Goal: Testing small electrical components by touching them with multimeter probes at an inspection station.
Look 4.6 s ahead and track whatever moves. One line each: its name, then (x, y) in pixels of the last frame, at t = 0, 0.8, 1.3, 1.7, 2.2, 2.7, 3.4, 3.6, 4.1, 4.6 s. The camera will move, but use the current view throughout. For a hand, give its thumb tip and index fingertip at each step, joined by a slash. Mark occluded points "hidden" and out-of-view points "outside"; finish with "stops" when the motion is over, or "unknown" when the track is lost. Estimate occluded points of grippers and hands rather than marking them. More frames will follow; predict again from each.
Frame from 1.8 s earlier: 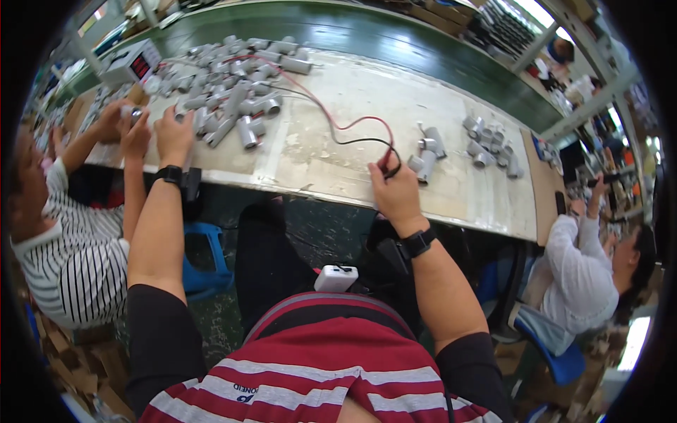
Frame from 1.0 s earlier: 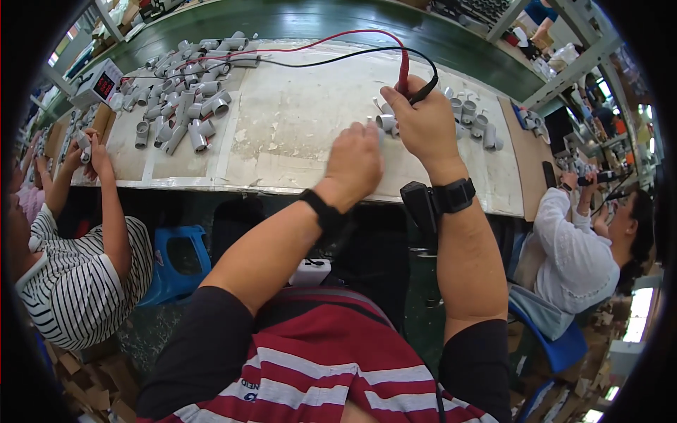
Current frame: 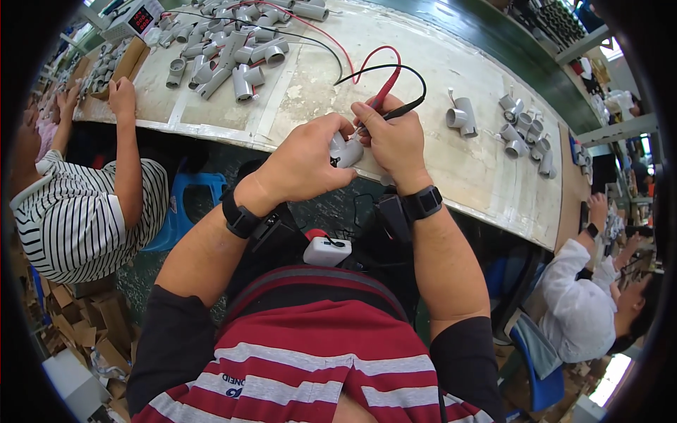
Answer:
red and black test probes: (383, 108) (381, 102) (381, 101) (382, 107) (385, 109) (375, 105) (447, 100) (477, 71) (500, 69) (462, 104)
gray T-shaped component: (346, 151) (348, 148) (347, 147) (348, 145) (343, 146) (333, 137) (221, 30) (214, 26) hidden hidden
gray T-shaped component: (462, 117) (462, 117) (462, 117) (462, 117) (462, 117) (462, 117) (462, 117) (462, 117) (470, 112) (388, 155)
left hand: (350, 173)/(348, 134) (350, 166)/(350, 129) (349, 166)/(351, 131) (357, 172)/(356, 120) (351, 168)/(349, 125) (337, 154)/(326, 110) (248, 31)/(221, 20) (229, 18)/(208, 13) (467, 132)/(464, 108) (371, 174)/(384, 135)
right hand: (356, 106)/(360, 114) (354, 103)/(361, 113) (355, 105)/(362, 116) (355, 110)/(363, 117) (359, 109)/(366, 117) (354, 108)/(362, 113) (424, 83)/(421, 92) (454, 66)/(458, 79) (479, 64)/(489, 71) (434, 99)/(436, 110)

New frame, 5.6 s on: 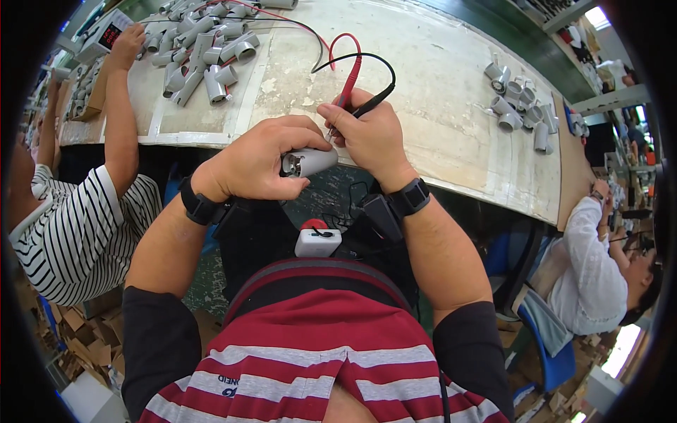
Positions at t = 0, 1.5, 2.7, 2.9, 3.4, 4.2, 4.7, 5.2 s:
red and black test probes: (350, 104) (338, 100) (375, 96) (419, 80) (449, 53) (428, 49) stops
gray T-shaped component: (309, 162) (319, 154) (265, 143) (187, 54) (167, 41) hidden hidden hidden
gray T-shaped component: (507, 114) (507, 114) (507, 114) (507, 114) (507, 114) (507, 114) (460, 134) (364, 127)
gray T-shaped component: (542, 137) (542, 137) (542, 137) (542, 137) (542, 137) (538, 143) (499, 154) (397, 140)
bunch of gray T-shaped components: (518, 95) (518, 95) (518, 95) (518, 95) (518, 95) (520, 111) (488, 117) (412, 81)
left hand: (298, 183)/(324, 149) (307, 176)/(319, 122) (281, 150)/(283, 121) (206, 67)/(195, 48) (173, 38)/(163, 31) (528, 106)/(519, 80) (487, 119)/(486, 93) (396, 89)/(402, 66)
right hand: (323, 107)/(330, 115) (318, 109)/(328, 111) (341, 99)/(347, 107) (390, 84)/(397, 93) (445, 49)/(457, 55) (537, 120)/(537, 112) (506, 128)/(505, 125) (405, 103)/(422, 90)

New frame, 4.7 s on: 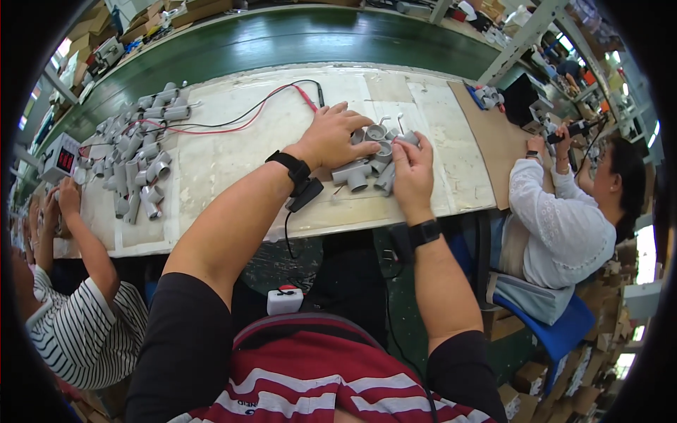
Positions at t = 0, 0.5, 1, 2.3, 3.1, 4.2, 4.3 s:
red and black test probes: (315, 103) (315, 103) (315, 103) (337, 88) (236, 182) (233, 190) (233, 190)
gray T-shaped component: (352, 174) (263, 205) (253, 204) (247, 197) (183, 212) (189, 215) (190, 215)
gray T-shaped component: (388, 178) (285, 208) (279, 201) stops
bunch of gray T-shaped components: (379, 144) (292, 149) (266, 145) stops
left hand: (374, 148)/(368, 124) (280, 162)/(281, 139) (271, 222)/(241, 168) (243, 211)/(236, 189) (193, 221)/(183, 203) (202, 222)/(185, 209) (202, 222)/(185, 209)
right hand: (395, 147)/(396, 143) (287, 172)/(299, 154) (316, 107)/(334, 117) (314, 101)/(323, 102) (217, 197)/(222, 195) (206, 204)/(213, 199) (206, 203)/(213, 199)

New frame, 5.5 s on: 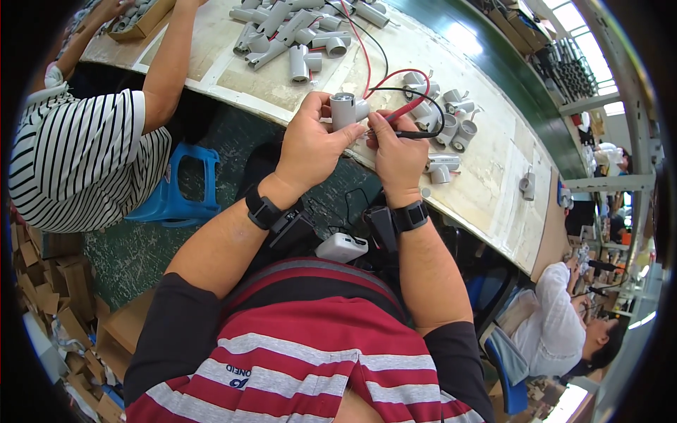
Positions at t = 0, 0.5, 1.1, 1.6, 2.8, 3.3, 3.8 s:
red and black test probes: (400, 124) (399, 121) (400, 120) (395, 120) (428, 109) (510, 125) (453, 143)
gray T-shaped component: (346, 111) (340, 110) (340, 109) (342, 106) (338, 85) (341, 70) (341, 70)
gray T-shaped component: (443, 167) (443, 167) (443, 167) (443, 167) (443, 167) (443, 166) (383, 154)
left hand: (359, 127)/(342, 101) (353, 122)/(336, 106) (351, 122)/(335, 105) (355, 124)/(338, 95) (347, 103)/(327, 69) (428, 180)/(448, 162) (391, 134)/(385, 143)
right hand: (374, 116)/(374, 115) (376, 114)/(375, 116) (374, 114)/(374, 116) (373, 114)/(372, 115) (405, 102)/(402, 107) (489, 113)/(483, 114) (434, 134)/(427, 136)

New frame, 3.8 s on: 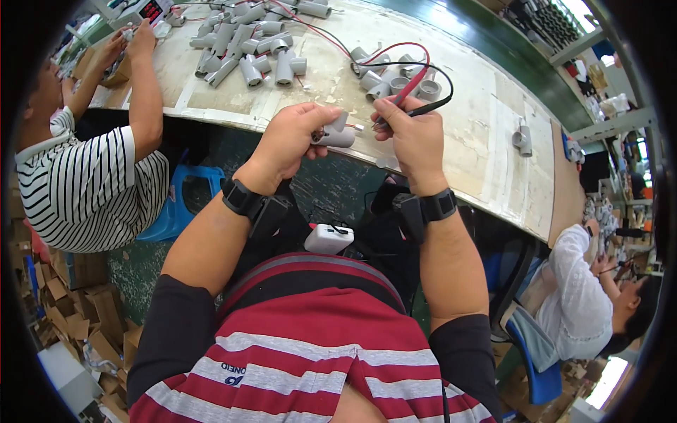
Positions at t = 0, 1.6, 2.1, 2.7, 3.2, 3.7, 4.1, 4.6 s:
red and black test probes: (406, 104) (366, 114) (362, 114) (363, 115) (360, 117) (355, 119) (354, 119) (365, 117)
gray T-shaped component: (334, 132) (312, 160) (313, 161) (315, 161) (315, 160) (315, 169) (315, 172) (312, 179)
left hand: (336, 111)/(336, 121) (290, 146)/(308, 151) (290, 146)/(310, 151) (292, 145)/(312, 151) (291, 145)/(312, 150) (299, 149)/(314, 154) (303, 155)/(315, 156) (305, 155)/(318, 159)
right hand: (380, 99)/(378, 104) (340, 117)/(340, 117) (337, 119)/(338, 119) (337, 120)/(338, 120) (334, 122)/(338, 123) (331, 124)/(336, 123) (331, 125)/(336, 123) (338, 123)/(342, 122)

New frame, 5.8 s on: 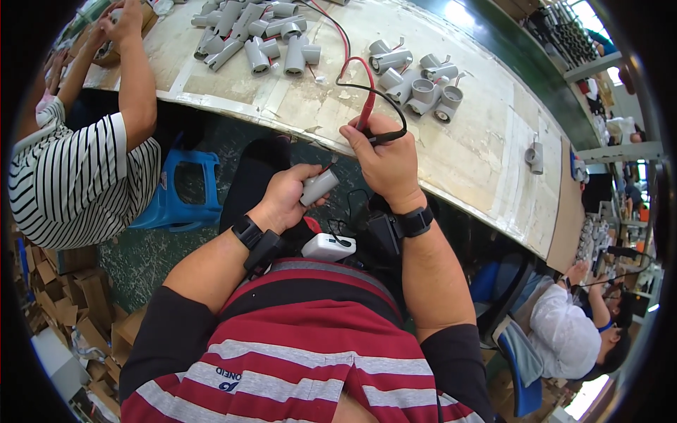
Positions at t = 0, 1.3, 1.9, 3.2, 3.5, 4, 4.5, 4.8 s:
red and black test probes: (369, 129) (357, 115) (438, 118) (414, 119) (401, 119) (398, 99) (379, 89) (376, 87)
gray T-shaped component: (397, 85) (397, 85) (415, 89) (330, 122) (329, 120) (325, 127) (331, 122) (333, 121)
left hand: (317, 165)/(326, 172) (172, 24)/(166, 39) (382, 79)/(402, 61) (328, 133)/(345, 107) (324, 133)/(345, 111) (311, 137)/(341, 118) stops
right hand: (346, 129)/(353, 126) (347, 121)/(355, 122) (422, 116)/(431, 116) (387, 113)/(395, 117) (380, 114)/(390, 118) (368, 94)/(375, 101) (351, 87)/(359, 97) (350, 84)/(360, 96)

